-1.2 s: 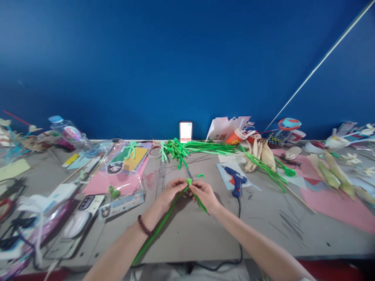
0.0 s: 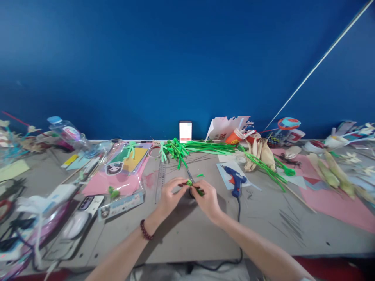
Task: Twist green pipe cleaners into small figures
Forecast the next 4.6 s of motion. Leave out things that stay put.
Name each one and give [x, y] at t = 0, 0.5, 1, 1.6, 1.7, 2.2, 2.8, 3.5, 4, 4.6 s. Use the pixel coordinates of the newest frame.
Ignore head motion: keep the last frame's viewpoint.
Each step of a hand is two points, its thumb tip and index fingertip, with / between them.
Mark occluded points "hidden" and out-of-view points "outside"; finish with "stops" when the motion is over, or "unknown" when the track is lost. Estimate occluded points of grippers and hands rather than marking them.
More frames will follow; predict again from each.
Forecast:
left hand: [186, 186]/[187, 183] [189, 188]/[188, 184] [190, 189]/[189, 185] [189, 186]/[191, 182] [190, 186]/[192, 183] [190, 185]/[190, 186] [191, 186]/[191, 190] [190, 187]/[192, 188] [190, 188]/[193, 186] [189, 188]/[189, 193]
right hand: [193, 187]/[191, 191] [193, 187]/[191, 191] [193, 188]/[192, 192] [193, 182]/[193, 182] [194, 181]/[196, 179] [192, 184]/[192, 183] [192, 183]/[191, 184] [194, 182]/[193, 185] [194, 182]/[193, 182] [191, 185]/[190, 187]

